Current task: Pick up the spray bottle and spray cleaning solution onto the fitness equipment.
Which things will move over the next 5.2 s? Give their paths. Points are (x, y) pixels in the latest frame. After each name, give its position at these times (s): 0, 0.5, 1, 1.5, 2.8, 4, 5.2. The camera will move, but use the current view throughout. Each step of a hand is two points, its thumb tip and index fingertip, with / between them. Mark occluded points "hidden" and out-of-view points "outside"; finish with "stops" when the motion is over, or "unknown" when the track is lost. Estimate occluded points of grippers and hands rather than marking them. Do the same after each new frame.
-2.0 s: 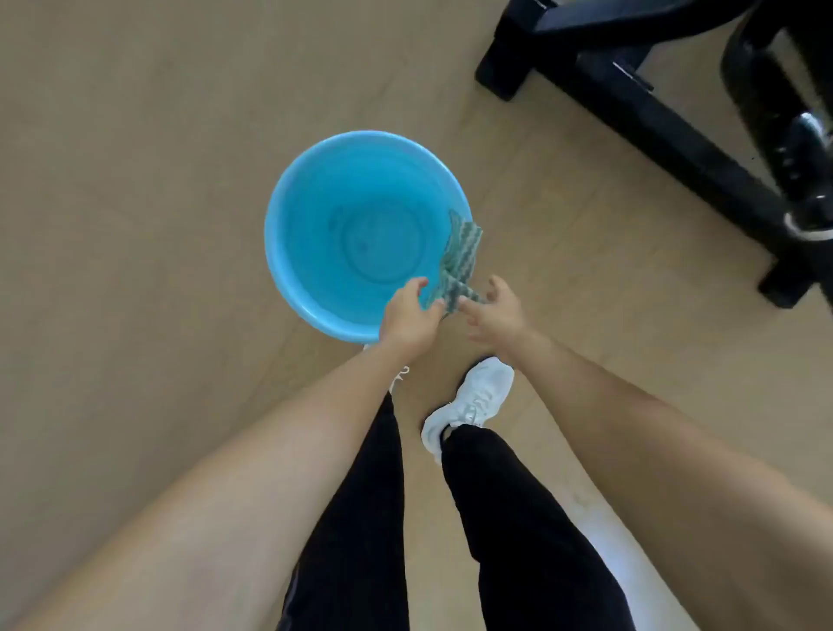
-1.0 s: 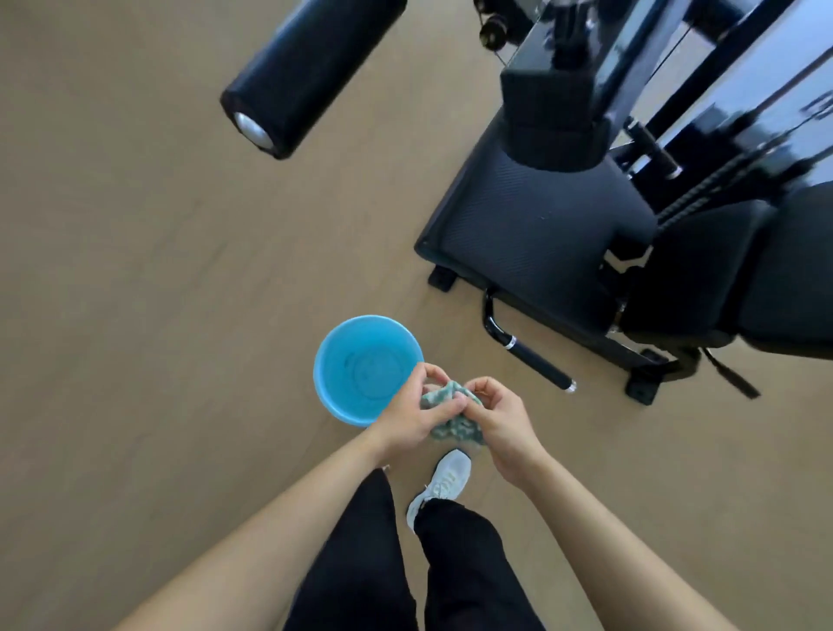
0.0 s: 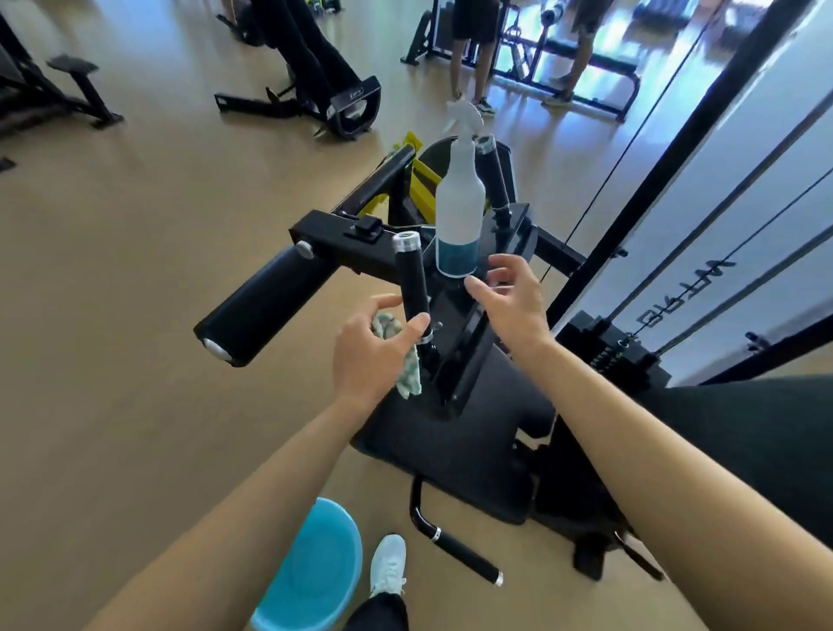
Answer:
green patterned rag: (401, 356) (389, 341) (395, 349) (461, 466) (514, 542) (556, 391) (568, 400)
white spray bottle with teal label: (459, 202) (458, 212) (500, 291) (505, 383) (533, 475) (563, 330) (561, 326)
left hand: (424, 313)/(404, 301) (417, 312)/(404, 311) (413, 315)/(403, 311) (498, 418)/(477, 393) (564, 499)/(526, 506) (586, 363)/(568, 355) (594, 370)/(568, 362)
right hand: (465, 276)/(486, 262) (434, 156)/(447, 135) (475, 196)/(471, 219) (435, 318)/(456, 316) (497, 437)/(492, 417) (552, 293)/(556, 281) (546, 284)/(547, 278)

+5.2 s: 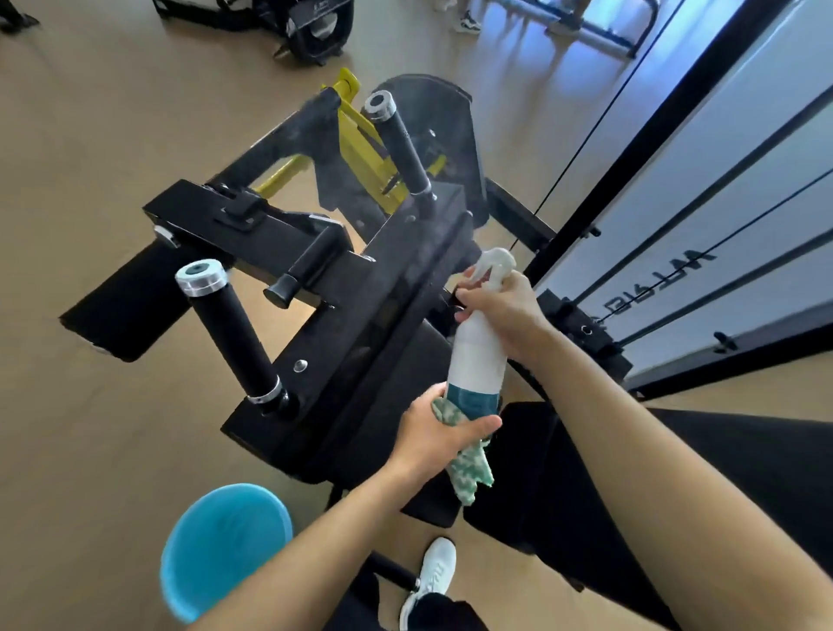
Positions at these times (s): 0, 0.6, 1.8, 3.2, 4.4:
green patterned rag: (466, 455) (442, 561) (469, 564) (496, 417) (421, 612)
white spray bottle with teal label: (479, 349) (460, 477) (465, 489) (504, 373) (481, 557)
left hand: (500, 421)/(477, 401) (473, 534)/(454, 527) (492, 529)/(465, 538) (513, 396)/(491, 397) (458, 597)/(458, 583)
right hand: (461, 298)/(465, 289) (449, 444)/(456, 435) (449, 459)/(450, 452) (498, 347)/(501, 341) (496, 513)/(509, 504)

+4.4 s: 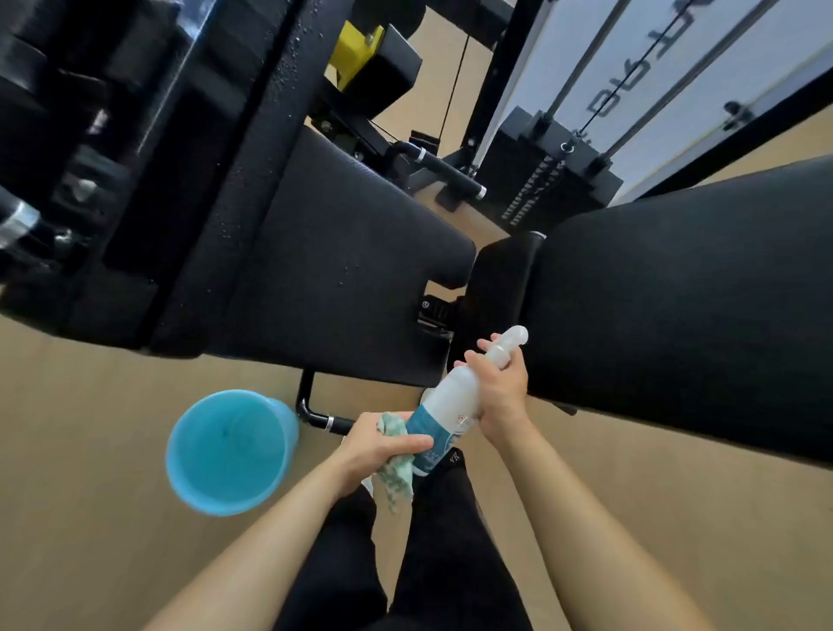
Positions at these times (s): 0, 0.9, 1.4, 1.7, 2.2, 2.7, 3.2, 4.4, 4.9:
green patterned rag: (396, 464) (434, 502) (471, 510) (463, 539) (423, 629) outside outside outside outside
white spray bottle with teal label: (456, 401) (514, 443) (579, 462) (571, 494) (475, 536) (380, 570) (362, 578) outside outside
left hand: (433, 443)/(434, 431) (481, 512)/(490, 474) (520, 530)/(542, 489) (512, 562)/(532, 519) (459, 618)/(457, 585) outside/(384, 626) outside outside outside
right hand: (466, 354)/(482, 343) (537, 392)/(556, 393) (627, 415)/(658, 405) (614, 449)/(643, 442) (467, 478)/(504, 448) (369, 539)/(374, 525) (358, 540)/(372, 528) outside outside

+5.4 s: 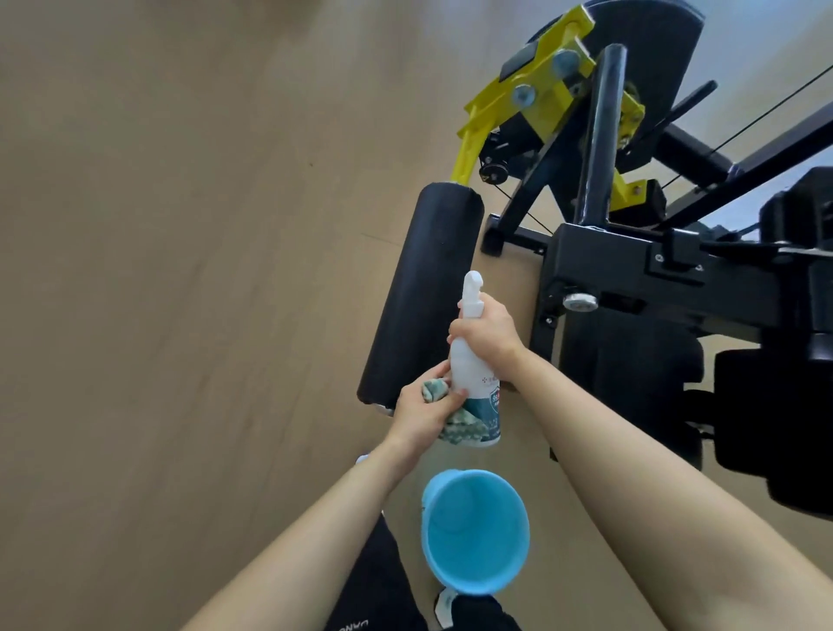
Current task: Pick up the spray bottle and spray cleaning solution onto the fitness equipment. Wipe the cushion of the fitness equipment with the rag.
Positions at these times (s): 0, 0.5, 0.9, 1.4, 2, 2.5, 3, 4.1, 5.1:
green patterned rag: (454, 416) (450, 393) (446, 445) (547, 472) (764, 311) (760, 286) (707, 297) (412, 399) (402, 285)
white spray bottle with teal label: (474, 366) (479, 342) (484, 421) (610, 445) outside outside outside (750, 278) (750, 278)
left hand: (469, 386)/(459, 359) (462, 362)/(458, 336) (460, 420)/(458, 420) (594, 463)/(583, 430) outside/(820, 262) outside (780, 278)/(771, 231) (420, 396)/(426, 384) (391, 272)/(386, 271)
right hand: (449, 333)/(460, 316) (452, 310)/(461, 299) (452, 391)/(455, 383) (587, 391)/(599, 354) (788, 321)/(829, 283) (794, 294)/outside (732, 320)/(806, 282) (416, 393)/(435, 361) (445, 285)/(443, 277)

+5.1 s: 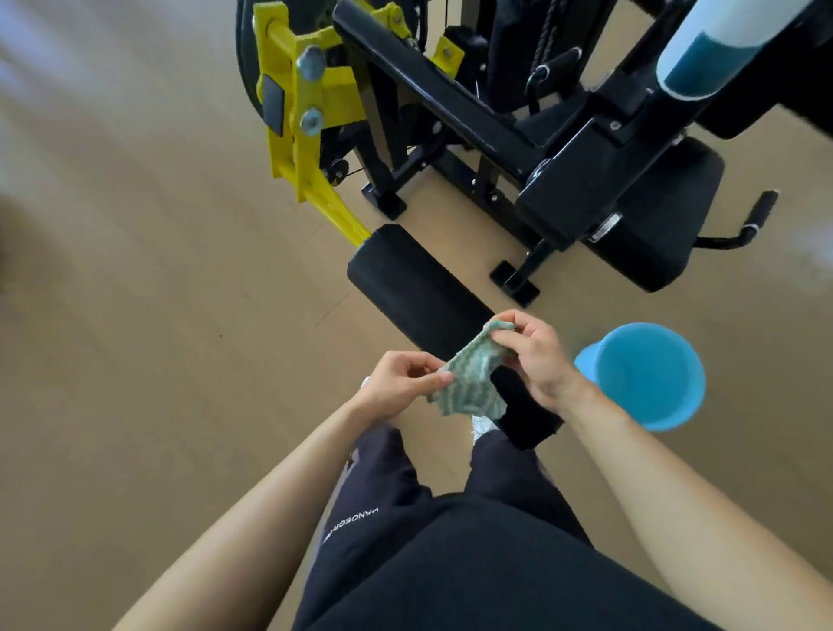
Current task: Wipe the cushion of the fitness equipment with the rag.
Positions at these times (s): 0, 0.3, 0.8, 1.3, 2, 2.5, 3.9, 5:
green patterned rag: (472, 375) (423, 369) (446, 333) (454, 322) (464, 336) (418, 273) (535, 397) (508, 374)
left hand: (453, 377)/(449, 382) (402, 354)/(388, 358) (422, 294)/(424, 288) (359, 288)/(346, 261) (358, 280)/(357, 258) (353, 280)/(354, 257) (385, 248)/(373, 230) (374, 255)/(359, 256)
right hand: (490, 331)/(488, 333) (461, 362)/(461, 376) (491, 346)/(485, 323) (409, 331)/(437, 279) (435, 330)/(460, 299) (389, 248)/(401, 238) (551, 389)/(564, 387) (504, 354)/(529, 352)

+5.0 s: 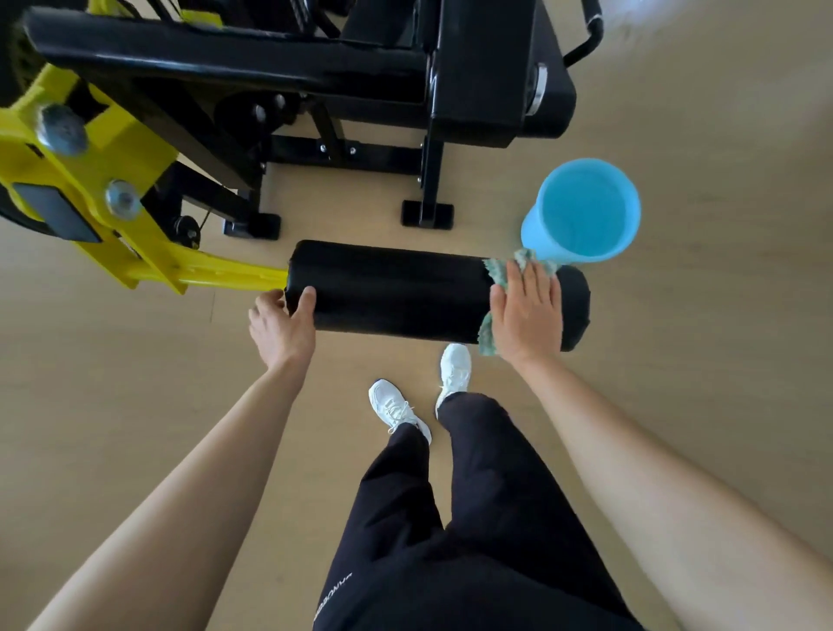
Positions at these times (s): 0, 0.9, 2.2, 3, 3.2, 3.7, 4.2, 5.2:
green patterned rag: (513, 299) (417, 285) (528, 290) (416, 287) (510, 286) (417, 285) (417, 287) (358, 279)
left hand: (308, 286)/(291, 298) (320, 297)/(290, 287) (317, 278)/(282, 262) (314, 312)/(294, 308) (313, 311)/(292, 307) (319, 281)/(292, 271) (317, 316)/(298, 305) (295, 307)/(293, 309)
right hand: (500, 285)/(515, 265) (409, 266)/(415, 246) (520, 264)/(529, 265) (390, 261)/(408, 251) (505, 256)/(514, 266) (381, 259)/(392, 255) (401, 264)/(413, 250) (335, 251)/(349, 253)

